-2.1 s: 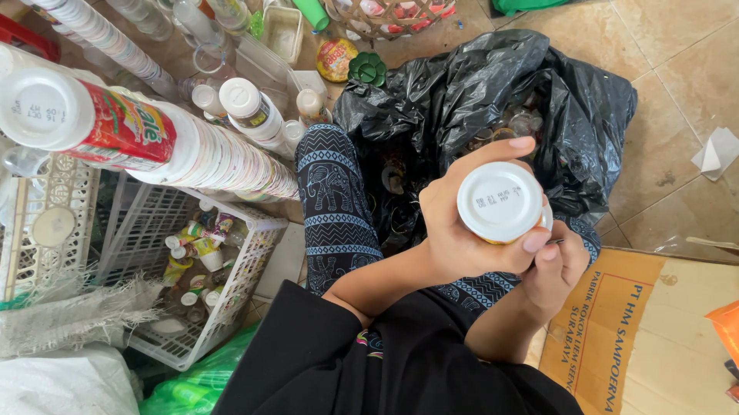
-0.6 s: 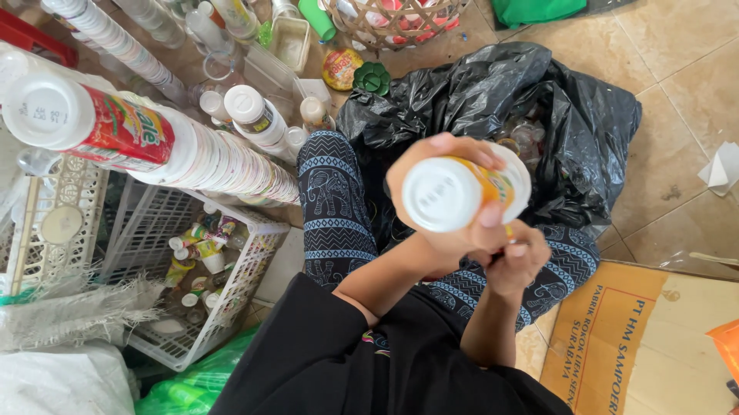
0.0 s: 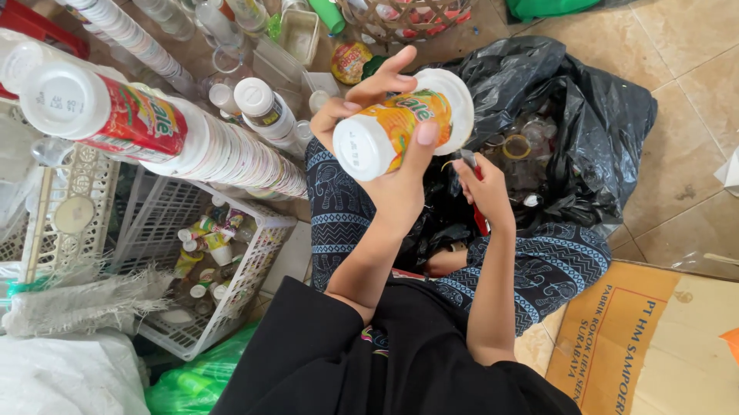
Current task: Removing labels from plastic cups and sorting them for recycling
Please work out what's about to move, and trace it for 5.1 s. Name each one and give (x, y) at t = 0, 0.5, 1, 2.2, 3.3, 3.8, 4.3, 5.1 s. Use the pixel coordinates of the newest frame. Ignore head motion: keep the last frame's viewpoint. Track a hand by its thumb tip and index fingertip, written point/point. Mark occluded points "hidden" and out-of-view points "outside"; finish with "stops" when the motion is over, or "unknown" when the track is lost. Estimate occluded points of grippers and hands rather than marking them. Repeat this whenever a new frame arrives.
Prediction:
white plastic cup with orange label: (404, 124) (384, 122) (426, 107) (452, 179) (435, 193) (441, 193) (437, 187) (434, 218)
red utility knife: (476, 196) (460, 165) hidden (513, 235) (514, 217) (512, 220) (508, 237) (528, 240)
left hand: (431, 126)/(360, 110) (413, 116)/(343, 102) (428, 128)/(385, 63) (474, 198)/(411, 135) (447, 221)/(389, 161) (453, 217)/(394, 162) (412, 200)/(398, 138) (421, 253)/(390, 182)
right hand: (459, 165)/(458, 172) (443, 159)/(444, 157) (464, 128)/(462, 140) (503, 242)/(505, 224) (499, 220)/(510, 201) (501, 224)/(511, 214) (493, 246)/(510, 217) (512, 249)/(520, 225)

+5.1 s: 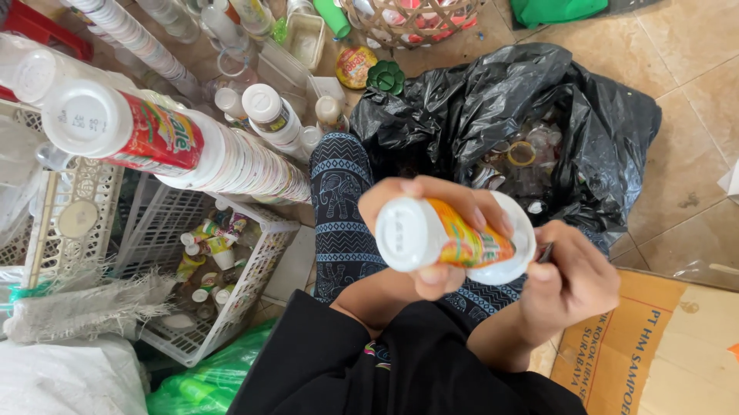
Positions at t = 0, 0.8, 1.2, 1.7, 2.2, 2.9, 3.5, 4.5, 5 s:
white plastic cup with orange label: (456, 236) (476, 261) (466, 244) (458, 219) (470, 226) (438, 203) (406, 243) (402, 243) (398, 267)
red utility knife: (543, 254) (538, 243) (531, 262) (525, 245) (515, 250) (501, 258) (480, 245) (488, 248) (467, 264)
left hand: (443, 272)/(410, 199) (504, 306)/(469, 243) (498, 284)/(458, 219) (456, 249)/(452, 192) (469, 252)/(459, 195) (436, 225)/(408, 161) (435, 287)/(369, 238) (428, 275)/(406, 220) (421, 292)/(407, 242)
right hand: (527, 263)/(533, 238) (521, 249)/(533, 230) (501, 253)/(519, 229) (513, 252)/(526, 229) (533, 244)/(526, 231) (511, 234)/(498, 228) (506, 214)/(477, 209) (464, 223)/(496, 181) (445, 242)/(469, 204)

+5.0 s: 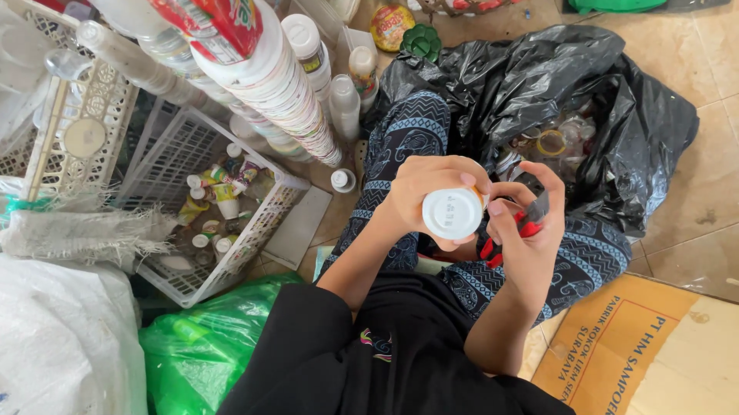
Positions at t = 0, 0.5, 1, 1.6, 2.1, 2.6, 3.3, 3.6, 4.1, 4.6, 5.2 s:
white plastic cup with orange label: (455, 212) (441, 199) (361, 172) (323, 160) hidden hidden hidden hidden (336, 176) stops
red utility knife: (516, 228) (502, 239) (529, 214) (488, 181) (466, 189) (464, 192) (458, 201) (456, 182) (478, 212) (503, 209) (541, 185)
left hand: (475, 242)/(471, 186) (461, 231)/(459, 166) (390, 196)/(372, 145) (341, 166)/(323, 148) (344, 162)/(330, 154) (355, 189)/(351, 166) (349, 195)/(353, 170) (353, 190)/(352, 167) (441, 103)/(469, 101) (500, 112)/(498, 118) (510, 100)/(512, 106)
right hand: (495, 203)/(530, 165) (467, 223)/(508, 185) (520, 175)/(563, 170) (489, 145)/(506, 135) (462, 154)/(471, 142) (455, 160)/(461, 152) (453, 166)/(453, 159) (479, 151)/(481, 146) (507, 185)/(507, 186) (544, 191)/(541, 189) (531, 158)/(530, 176)

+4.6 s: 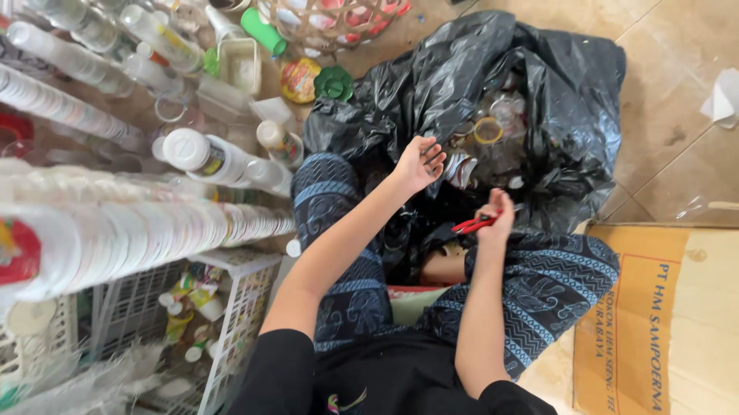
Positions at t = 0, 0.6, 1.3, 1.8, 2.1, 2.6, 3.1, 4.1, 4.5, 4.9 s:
red utility knife: (475, 224) (502, 187) (534, 142) (543, 203) (541, 220) (608, 123) (587, 188) (525, 236) (512, 235) (505, 230)
clear plastic cup with yellow rim: (487, 130) (487, 130) (507, 107) (487, 191) (440, 170) (429, 172) (451, 108) (456, 205) (453, 209) (448, 203)
clear plastic cup with orange-yellow rim: hidden hidden (512, 111) (499, 204) (477, 214) (549, 140) hidden hidden hidden hidden
left hand: (429, 141)/(431, 144) (430, 133)/(435, 136) (430, 119)/(437, 120) (474, 156)/(481, 134) (418, 143)/(429, 145) (400, 138)/(409, 130) (469, 120)/(424, 44) (463, 192)/(429, 177) (450, 193)/(419, 180) (438, 183)/(412, 170)
right hand: (507, 193)/(503, 192) (489, 150)/(496, 166) (519, 123)/(520, 128) (523, 201)/(526, 206) (517, 221)/(529, 227) (584, 135)/(603, 145) (581, 165)/(567, 136) (500, 237)/(512, 219) (505, 238)/(520, 235) (502, 233)/(516, 234)

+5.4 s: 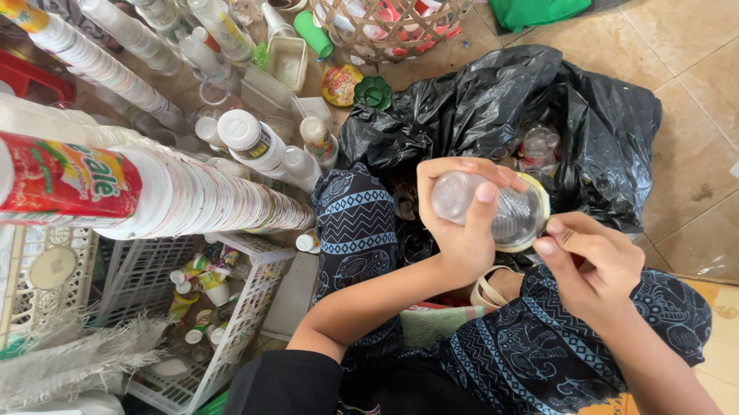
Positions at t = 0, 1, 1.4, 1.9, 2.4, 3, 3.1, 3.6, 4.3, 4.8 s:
red utility knife: (572, 259) (567, 255) (570, 249) (570, 247) (570, 210) (534, 229) (528, 216) (507, 231) (471, 300) (478, 306)
clear plastic cup with yellow rim: (492, 207) (492, 220) (498, 230) (494, 221) (468, 193) (427, 166) (432, 161) (436, 151) (389, 269) (386, 331)
left hand: (492, 185)/(466, 168) (518, 251)/(469, 221) (531, 267)/(485, 239) (520, 250)/(477, 221) (477, 204)/(443, 175) (436, 153)/(406, 135) (438, 141)/(414, 123) (444, 127)/(416, 105) (367, 259)/(351, 227) (397, 325)/(365, 314)
right hand: (538, 241)/(555, 243) (541, 245)/(563, 236) (543, 241)/(564, 220) (544, 231)/(559, 216) (557, 209)/(562, 180) (524, 176)/(502, 150) (529, 165)/(503, 143) (496, 191)/(495, 143) (453, 294)/(505, 249) (450, 294)/(467, 280)

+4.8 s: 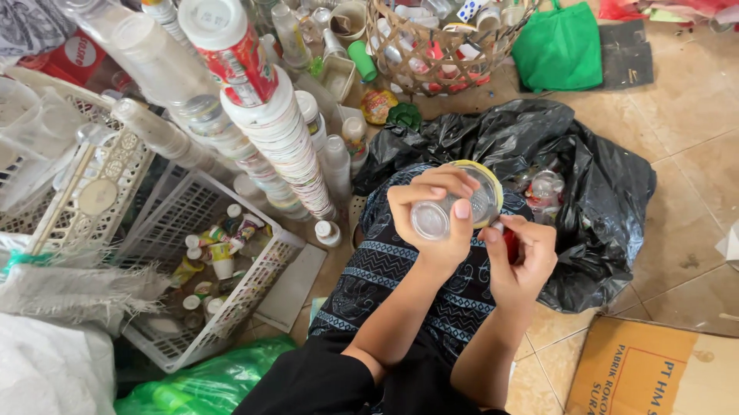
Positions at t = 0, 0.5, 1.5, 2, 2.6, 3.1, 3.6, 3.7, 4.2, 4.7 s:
clear plastic cup with yellow rim: (460, 205) (454, 197) (450, 200) (447, 198) (453, 183) (457, 187) (449, 183) (450, 185) (447, 188) (456, 182)
left hand: (472, 196)/(443, 194) (449, 177)/(428, 184) (455, 190)/(434, 189) (453, 201)/(434, 186) (456, 198)/(435, 174) (470, 201)/(437, 179) (471, 209)/(438, 154) (475, 217)/(436, 150) (469, 213)/(426, 157) (483, 200)/(449, 157)
right hand: (487, 228)/(502, 219) (493, 220)/(495, 231) (487, 226)/(492, 235) (484, 223)/(489, 237) (492, 237)/(505, 207) (482, 230)/(506, 197) (477, 232)/(495, 205) (478, 234)/(491, 212) (478, 232)/(485, 211) (483, 229)/(485, 210)

